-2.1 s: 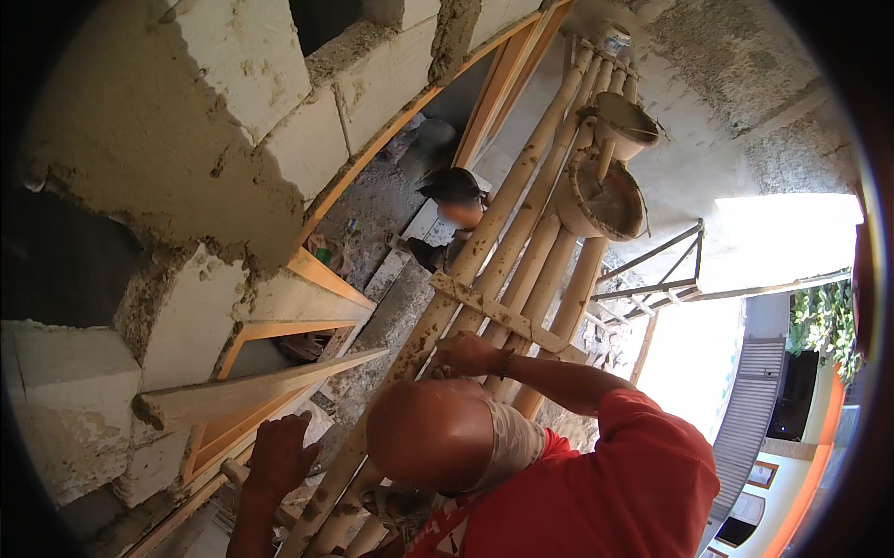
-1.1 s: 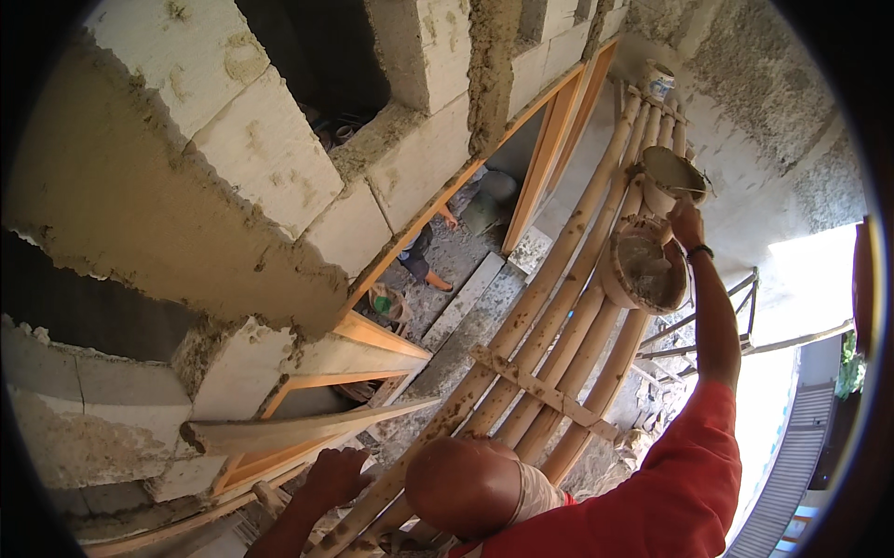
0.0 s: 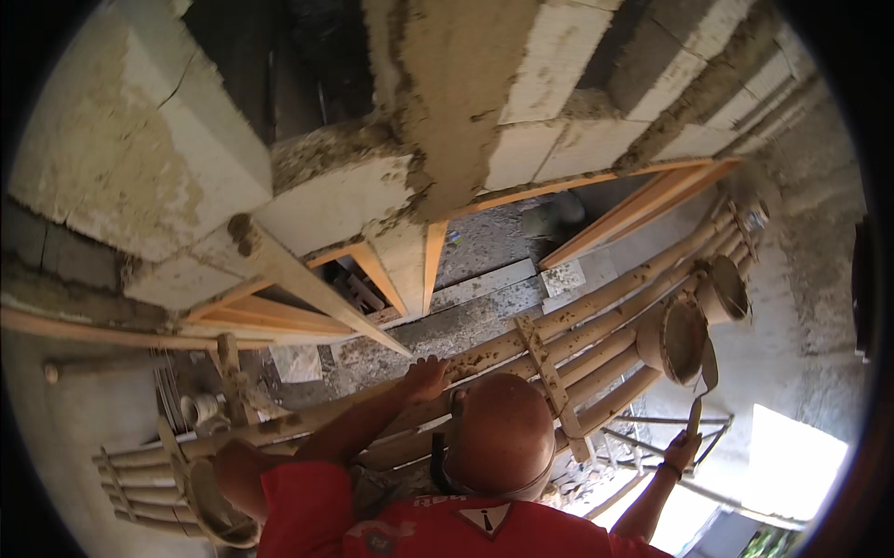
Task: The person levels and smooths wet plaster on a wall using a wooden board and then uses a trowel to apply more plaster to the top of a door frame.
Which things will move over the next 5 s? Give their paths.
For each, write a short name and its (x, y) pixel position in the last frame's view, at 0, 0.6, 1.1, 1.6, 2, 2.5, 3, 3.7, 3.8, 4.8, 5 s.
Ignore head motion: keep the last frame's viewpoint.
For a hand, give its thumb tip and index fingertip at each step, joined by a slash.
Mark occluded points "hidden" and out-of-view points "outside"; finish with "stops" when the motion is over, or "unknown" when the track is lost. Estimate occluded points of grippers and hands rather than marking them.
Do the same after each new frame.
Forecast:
steel trowel with wooden handle: (708, 371) (635, 329) (552, 316) (498, 265) (487, 225) (503, 216) (479, 212) (483, 212) (483, 213) (491, 206) (491, 206)
right hand: (690, 430)/(690, 429) (613, 367)/(583, 367) (529, 385)/(521, 366) (536, 292)/(536, 270) (529, 249)/(528, 226) (530, 236)/(529, 215) (530, 227)/(533, 210) (530, 224)/(532, 208) (529, 224)/(532, 210) (534, 217)/(537, 206) (534, 218)/(538, 209)

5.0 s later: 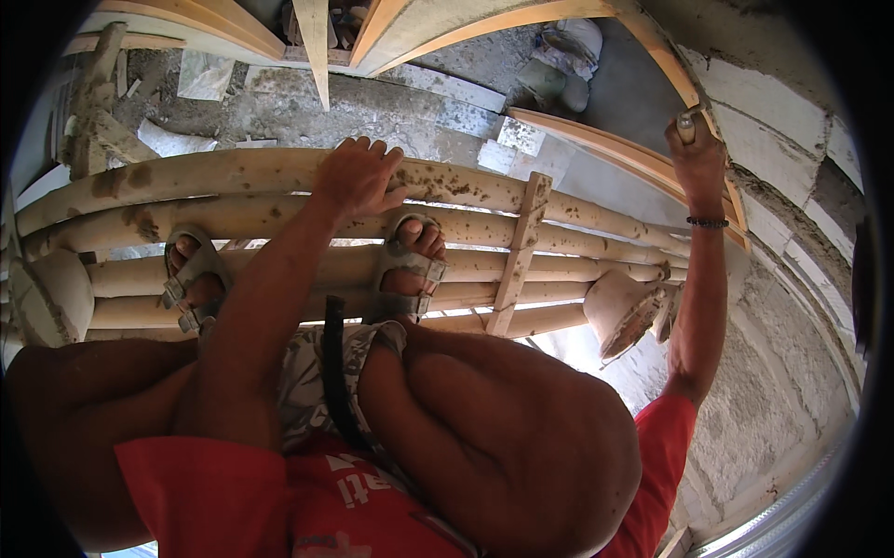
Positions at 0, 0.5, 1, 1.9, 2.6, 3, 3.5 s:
steel trowel with wooden handle: (680, 73) (667, 104) (679, 85) (700, 116) (683, 84) (642, 114) (644, 123)
right hand: (671, 120)/(680, 119) (678, 154)/(687, 148) (670, 131)/(682, 126) (695, 163)/(705, 153) (665, 131)/(678, 124) (638, 170)/(650, 161) (610, 172)/(605, 168)

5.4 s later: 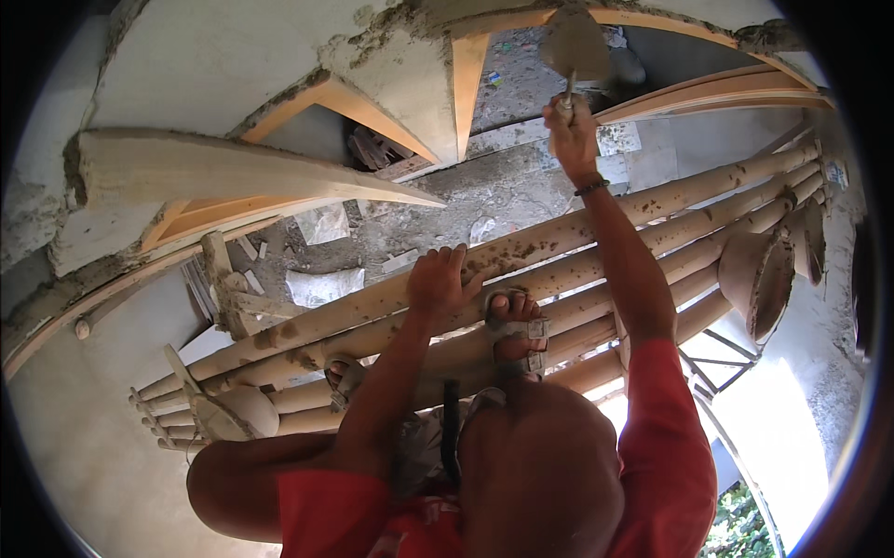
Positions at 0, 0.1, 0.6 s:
steel trowel with wooden handle: (574, 50) (524, 57) (518, 52)
right hand: (547, 108)/(554, 105) (508, 116)/(516, 110) (496, 108)/(507, 100)

